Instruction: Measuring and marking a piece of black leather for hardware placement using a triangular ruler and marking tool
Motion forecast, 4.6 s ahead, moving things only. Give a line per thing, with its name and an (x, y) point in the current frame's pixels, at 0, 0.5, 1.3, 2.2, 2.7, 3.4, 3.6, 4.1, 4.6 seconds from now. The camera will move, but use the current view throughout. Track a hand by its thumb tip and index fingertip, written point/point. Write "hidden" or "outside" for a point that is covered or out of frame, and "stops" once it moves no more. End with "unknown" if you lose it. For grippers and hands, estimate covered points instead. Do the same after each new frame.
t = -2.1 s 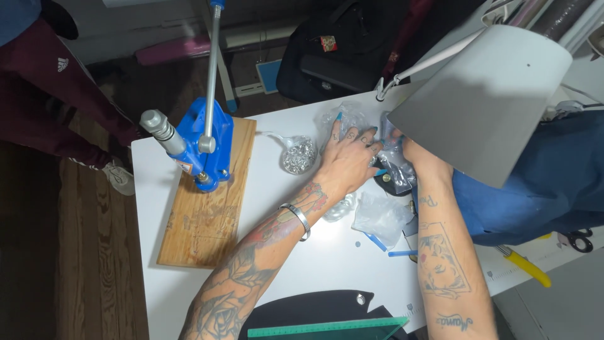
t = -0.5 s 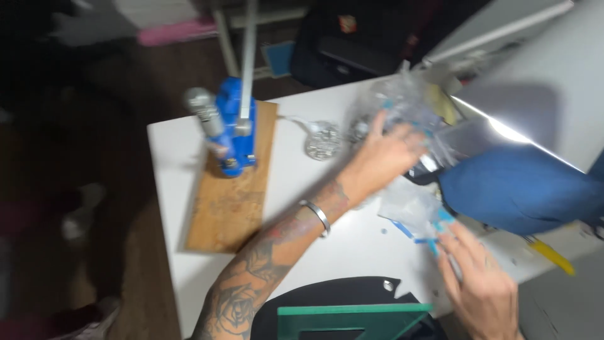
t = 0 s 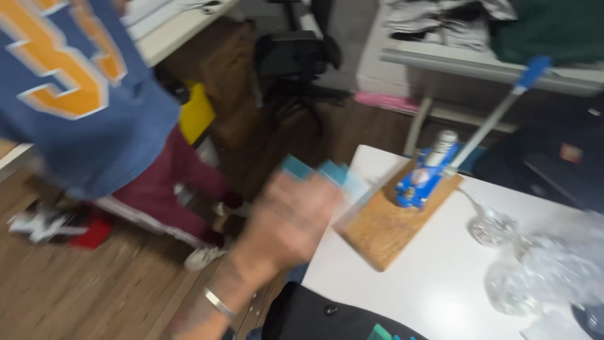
green triangular ruler: (382, 333) outside outside outside outside outside outside outside outside
small red chalk piece: hidden hidden hidden hidden hidden (398, 176) (398, 176) (396, 162) hidden
left hand: (327, 213)/(338, 191) (139, 157)/(117, 126) (317, 107)/(316, 77) outside outside (379, 337)/(391, 314) (358, 196)/(365, 177) (391, 164)/(395, 158) (374, 162)/(380, 152)

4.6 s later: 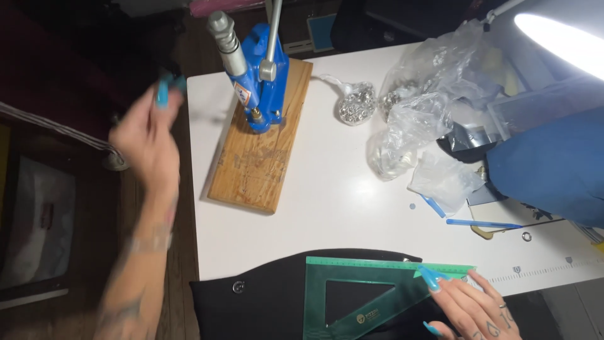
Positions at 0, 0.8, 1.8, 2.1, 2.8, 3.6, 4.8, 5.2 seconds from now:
green triangular ruler: (359, 297) (381, 308) (367, 294) stops
left hand: (161, 100)/(159, 82) (326, 309)/(335, 272) (353, 306)/(349, 273) (357, 291)/(354, 264) (326, 283)/(336, 298) (207, 91)/(197, 96) outside (358, 304)/(354, 272)
right hand: (430, 320)/(434, 284) (348, 323)/(349, 325) (488, 259)/(485, 261) (482, 247)/(475, 256) (344, 293)/(342, 294) (400, 294)/(394, 298) outside (498, 284)/(492, 285)

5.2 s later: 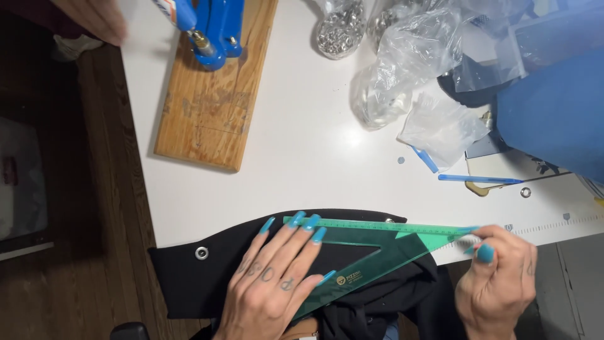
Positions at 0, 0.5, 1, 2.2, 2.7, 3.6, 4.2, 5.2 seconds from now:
green triangular ruler: (342, 255) (347, 254) (353, 255) (380, 252) (380, 253) (388, 254) (393, 254) (386, 254)
larger red chalk piece: hidden (463, 206) hidden hidden (504, 209) (514, 210) (522, 213) (509, 207)
left hand: (324, 273)/(319, 240) (326, 260)/(313, 232) (321, 256)/(317, 238) (348, 260)/(349, 233) (354, 259)/(349, 239) (363, 273)/(356, 243) (364, 276)/(363, 239) (358, 266)/(353, 243)
right hand: (486, 249)/(478, 247) (458, 205)/(456, 209) (488, 210)/(479, 215) (514, 205)/(510, 217) (519, 209)/(506, 214) (528, 209)/(517, 215) (540, 215)/(528, 215) (524, 206)/(510, 211)

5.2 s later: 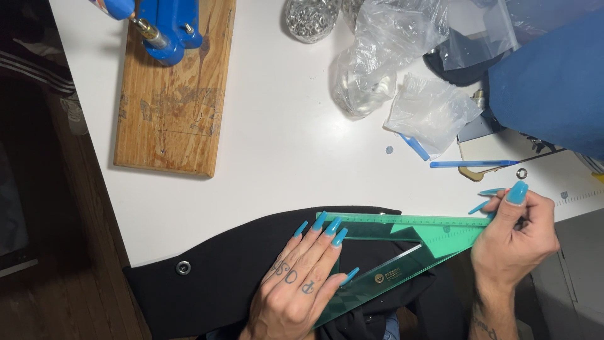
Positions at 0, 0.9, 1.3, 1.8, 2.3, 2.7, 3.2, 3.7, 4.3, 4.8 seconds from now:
left hand: (346, 272)/(339, 248) (346, 261)/(337, 240) (344, 260)/(337, 240) (342, 265)/(335, 243) (345, 268)/(333, 249) (340, 263)/(328, 247) (339, 264)/(328, 248) (339, 264)/(328, 249) stops
right hand: (520, 189)/(505, 195) (513, 182)/(501, 187) (513, 182)/(501, 189) (512, 182)/(499, 188) (515, 191)/(501, 196) (507, 188)/(499, 193) stops

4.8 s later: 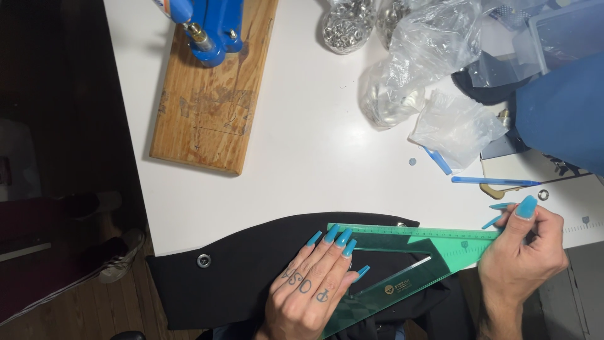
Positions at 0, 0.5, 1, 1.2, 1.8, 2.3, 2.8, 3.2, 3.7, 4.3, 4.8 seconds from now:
green triangular ruler: (389, 263) (388, 262) (388, 263) (387, 262) (387, 265) (387, 263) (386, 262) (386, 264) (385, 262) (376, 265) (377, 267)
left hand: (360, 271)/(350, 256) (358, 268)/(349, 251) (358, 270)/(349, 253) (357, 268)/(351, 253) (376, 295)/(372, 259) (373, 295)/(371, 259) (373, 292)/(369, 261) (372, 293)/(369, 260) (379, 301)/(367, 258) (370, 301)/(363, 261) (370, 305)/(363, 265)
right hand: (529, 204)/(519, 210) (528, 206)/(520, 212) (528, 206)/(516, 211) (528, 207)/(515, 212) (527, 205)/(515, 213) (527, 205)/(514, 213) (526, 205)/(513, 212) (525, 204)/(512, 212) (531, 206)/(514, 209) (415, 221)/(428, 238) (419, 215)/(420, 233)

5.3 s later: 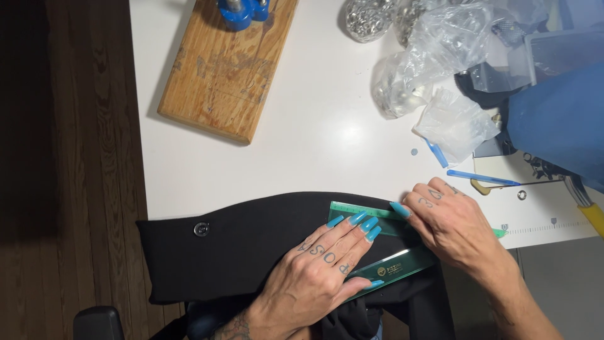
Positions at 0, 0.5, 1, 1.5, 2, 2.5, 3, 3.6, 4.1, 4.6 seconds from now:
larger red chalk piece: hidden hidden hidden hidden (420, 194) (415, 193) (413, 192) (393, 197) (378, 201) (399, 198)
right hand: (402, 211)/(407, 208) (394, 209)/(400, 203) (395, 202)/(400, 202) (392, 208)/(401, 207) (430, 187)/(422, 202) (423, 185)/(428, 205) (421, 186)/(424, 204) (385, 201)/(394, 204) (379, 203)/(394, 206) (406, 191)/(406, 207)

